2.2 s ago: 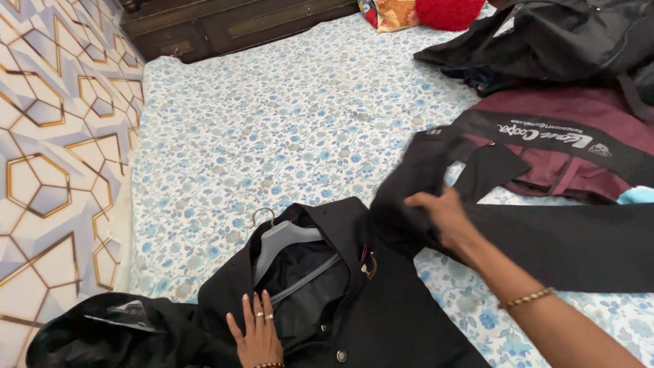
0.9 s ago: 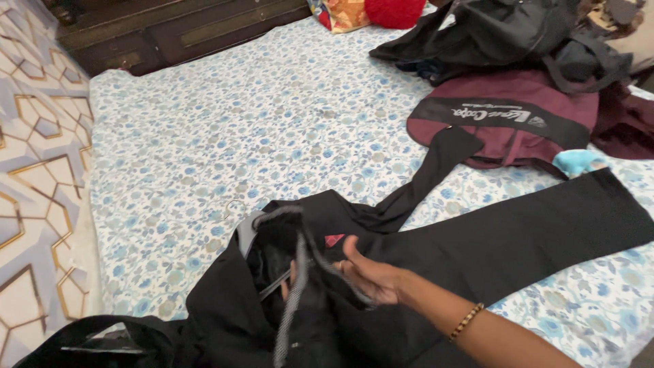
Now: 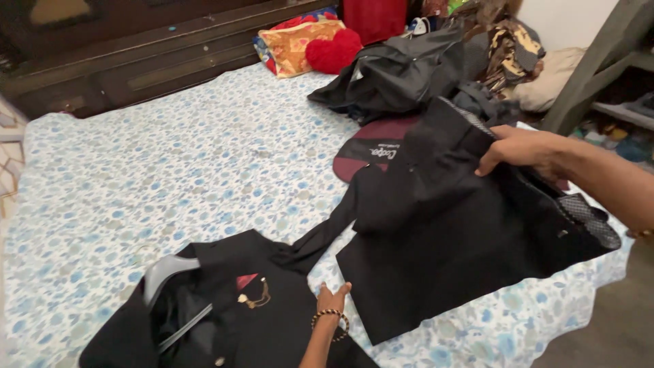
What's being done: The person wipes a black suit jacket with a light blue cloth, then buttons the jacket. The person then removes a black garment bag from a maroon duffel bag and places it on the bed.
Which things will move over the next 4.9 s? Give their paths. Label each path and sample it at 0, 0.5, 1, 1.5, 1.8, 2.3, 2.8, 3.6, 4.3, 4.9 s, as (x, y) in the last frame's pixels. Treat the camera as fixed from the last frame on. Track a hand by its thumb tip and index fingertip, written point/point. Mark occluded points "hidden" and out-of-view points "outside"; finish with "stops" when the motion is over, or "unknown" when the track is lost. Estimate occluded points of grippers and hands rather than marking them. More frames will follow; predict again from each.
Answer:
black trousers: (455, 230) (498, 214) (454, 191) (327, 215) (203, 249) (130, 238) (141, 224) (214, 206) (250, 198) (257, 224)
left hand: (350, 283)/(322, 281) (387, 290)/(364, 301) (355, 274)/(347, 281) (203, 175)/(190, 186) (93, 138)/(75, 138) (25, 130)/outside outside (180, 245)/(176, 229) (198, 254)/(191, 246) (209, 340)/(200, 334)
right hand: (477, 172)/(466, 154) (527, 154)/(510, 142) (482, 129)/(467, 116) (364, 170)/(360, 158) (284, 225)/(290, 220) (138, 173)/(175, 130) (111, 105)/(114, 105) (202, 105)/(207, 109) (241, 95)/(244, 97) (253, 136)/(254, 138)

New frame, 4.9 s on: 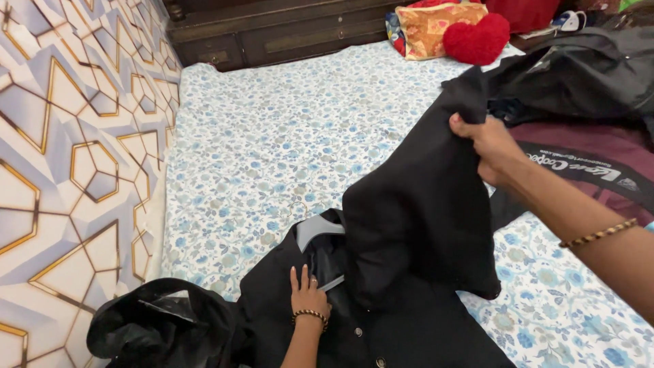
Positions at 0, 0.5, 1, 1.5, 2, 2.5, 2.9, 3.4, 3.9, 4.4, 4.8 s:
black trousers: (424, 210) (418, 168) (392, 172) (397, 196) (391, 225) (425, 172) (410, 202) (414, 205) (490, 197) (415, 284) (384, 267)
black suit jacket: (368, 327) (368, 327) (368, 327) (368, 327) (368, 327) (368, 327) (368, 327) (368, 327) (368, 327) (332, 311) (303, 286)
left hand: (326, 303)/(317, 294) (319, 310)/(315, 283) (342, 211)/(297, 186) (350, 182)/(342, 173) (353, 169)/(348, 165) (330, 233)/(318, 230) (323, 292)/(316, 277) (319, 298)/(306, 288) (311, 292)/(303, 284) (302, 295)/(293, 291) (296, 273)/(290, 256)
right hand: (450, 118)/(446, 120) (443, 58)/(440, 61) (418, 61)/(408, 63) (440, 89)/(420, 104) (414, 182)/(404, 179) (453, 102)/(452, 103) (416, 145)/(421, 153) (449, 149)/(445, 157) (519, 132)/(516, 152) (336, 248)/(346, 250) (300, 268)/(312, 257)

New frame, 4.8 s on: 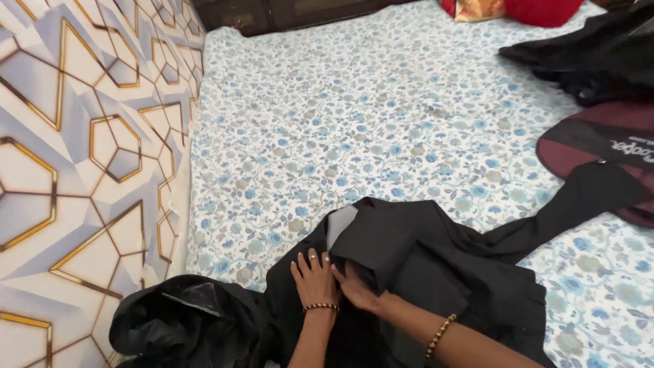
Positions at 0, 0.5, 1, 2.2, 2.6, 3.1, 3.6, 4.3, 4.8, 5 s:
black trousers: (429, 271) (412, 269) (410, 282) (421, 273) (419, 273) (424, 290) (445, 322) (440, 335) (431, 332) (438, 336)
black suit jacket: (353, 322) (331, 288) (327, 289) (335, 272) (333, 263) (346, 285) outside outside outside outside
grey plastic hanger: (340, 220) (340, 220) (333, 224) (347, 228) (343, 225) (361, 226) (382, 228) (405, 248) (407, 251) (389, 241)
left hand: (328, 273)/(321, 253) (328, 268)/(299, 241) (314, 276)/(302, 248) (338, 258)/(318, 217) (326, 258)/(309, 228) (328, 260)/(321, 227) (350, 257)/(342, 226) (358, 272)/(353, 239) (365, 271)/(359, 246) (352, 270)/(343, 236)
right hand: (333, 266)/(344, 253) (343, 280)/(335, 263) (361, 301)/(349, 282) (361, 292)/(369, 285) (359, 285)/(359, 278) (355, 291)/(365, 286) (371, 291)/(377, 275) (382, 301)/(387, 291) (359, 306)/(357, 302) (364, 309)/(367, 300)

